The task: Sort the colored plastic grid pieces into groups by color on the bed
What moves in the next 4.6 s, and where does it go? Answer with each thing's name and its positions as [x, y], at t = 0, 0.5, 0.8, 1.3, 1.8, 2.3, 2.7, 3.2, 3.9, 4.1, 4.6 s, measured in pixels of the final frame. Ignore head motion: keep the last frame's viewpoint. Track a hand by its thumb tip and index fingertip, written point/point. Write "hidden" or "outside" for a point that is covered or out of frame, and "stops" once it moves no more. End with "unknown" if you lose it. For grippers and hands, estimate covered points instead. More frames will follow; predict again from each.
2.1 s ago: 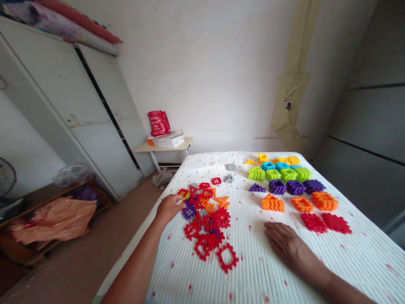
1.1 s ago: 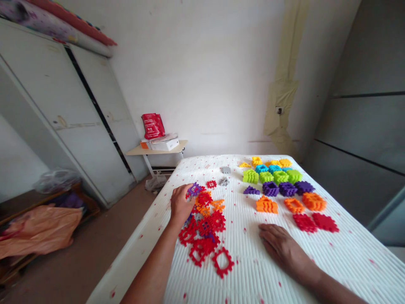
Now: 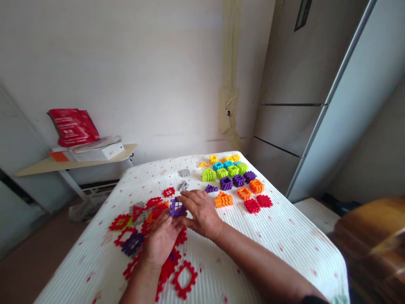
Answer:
purple square window piece: [177, 207] [219, 182] [244, 173] [246, 174] [248, 175] stops
purple square window piece: [133, 244] [133, 244] [133, 244] [133, 244] [133, 244] [133, 244] [133, 244] [127, 238] [183, 211] [188, 214] [217, 189]
left hand: [172, 217]/[173, 212] [168, 215]/[173, 208] [169, 214]/[173, 210] [168, 214]/[172, 210] [167, 215]/[171, 211] [117, 250]/[116, 246] [130, 255]/[131, 244] [127, 250]/[126, 243] [176, 218]/[182, 214] [181, 220]/[186, 216] [185, 222]/[192, 212]
right hand: [177, 219]/[176, 199] [221, 190]/[214, 178] [247, 180]/[238, 171] [245, 181]/[236, 173] [245, 180]/[235, 173] unknown

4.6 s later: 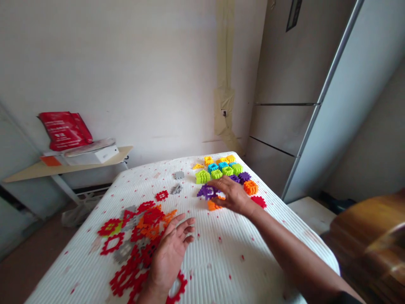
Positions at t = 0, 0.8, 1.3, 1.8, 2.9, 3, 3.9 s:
purple square window piece: [208, 192] [236, 171] [239, 174] [241, 178] stops
purple triangle piece: [160, 262] [160, 262] [160, 262] [160, 262] [157, 257] [156, 255] [164, 255]
left hand: [175, 228]/[183, 217] [173, 227]/[181, 220] [173, 228]/[181, 220] [115, 255]/[119, 253] [152, 266]/[156, 241] [154, 264]/[158, 240] [154, 257]/[159, 248]
right hand: [213, 198]/[208, 185] [239, 180]/[230, 171] [240, 179]/[229, 172] [231, 200]/[224, 201] [211, 240]/[213, 243] stops

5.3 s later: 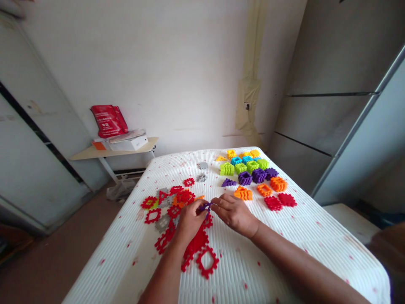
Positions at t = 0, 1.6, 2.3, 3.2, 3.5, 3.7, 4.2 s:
purple triangle piece: [204, 207] [228, 179] stops
left hand: [206, 211]/[208, 204] [203, 206]/[199, 194] [204, 207]/[200, 195] [190, 208]/[193, 208] [207, 229]/[208, 209] [199, 219]/[194, 196] [192, 212]/[193, 205]
right hand: [216, 212]/[211, 210] [232, 178]/[230, 179] [231, 180]/[231, 180] [229, 224]/[233, 230] [236, 228]/[239, 234] stops

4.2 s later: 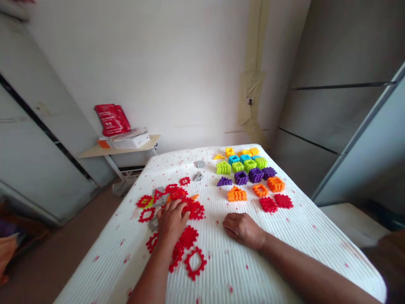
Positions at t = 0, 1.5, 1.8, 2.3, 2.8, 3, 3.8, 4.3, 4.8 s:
red square window piece: hidden [226, 206] [268, 201] stops
left hand: [185, 212]/[186, 205] [202, 208]/[201, 206] [196, 206]/[196, 205] [197, 207]/[197, 206] [197, 208]/[198, 207] [191, 204]/[193, 204] [185, 186]/[186, 186] [183, 186]/[185, 186] [186, 182]/[187, 183]
right hand: [226, 227]/[229, 233] [228, 217]/[231, 208] [269, 208]/[273, 203] [268, 207]/[273, 206] [268, 209]/[274, 201] [266, 207]/[271, 198] [246, 225]/[251, 235] stops

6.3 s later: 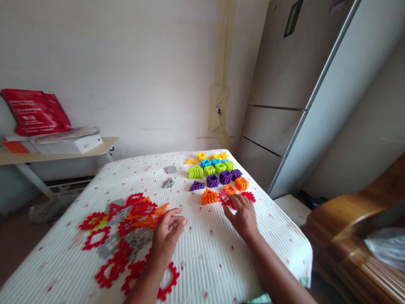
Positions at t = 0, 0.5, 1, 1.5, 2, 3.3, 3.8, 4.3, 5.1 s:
red square window piece: [227, 198] [237, 201] stops
red square window piece: [93, 221] [93, 221] [93, 221] [93, 221] [93, 221] [92, 221] [89, 215] [171, 204] [194, 215]
left hand: [185, 218]/[181, 212] [183, 219]/[180, 213] [184, 219]/[181, 213] [147, 213]/[151, 209] [131, 207]/[136, 199] [88, 225]/[91, 214] [89, 221]/[85, 214] [160, 210]/[166, 201] [185, 218]/[190, 210]
right hand: [226, 205]/[226, 197] [238, 204]/[240, 201] [237, 204]/[240, 202] [225, 219]/[224, 221] [218, 225]/[221, 232] [219, 224]/[220, 230] [218, 224]/[220, 230] [218, 219]/[216, 222] [198, 226]/[198, 211]

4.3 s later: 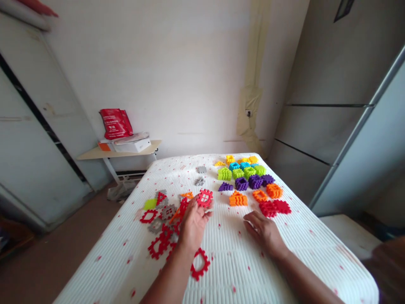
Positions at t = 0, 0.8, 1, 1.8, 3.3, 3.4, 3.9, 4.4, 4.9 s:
red square window piece: [204, 198] [224, 212] [225, 214] [245, 206] [267, 206] stops
left hand: [196, 202]/[200, 195] [216, 213]/[220, 207] [217, 214]/[221, 207] [218, 213]/[222, 207] [218, 214]/[222, 209] [218, 215]/[222, 209] [172, 216]/[174, 214] [145, 224]/[145, 217] [151, 223]/[147, 215]
right hand: [248, 221]/[245, 224] [228, 223]/[228, 209] [230, 222]/[230, 210] [247, 215]/[249, 204] [268, 210]/[272, 208] [268, 209]/[272, 207] [250, 232]/[250, 236] [249, 230]/[250, 235] [250, 228]/[252, 236]

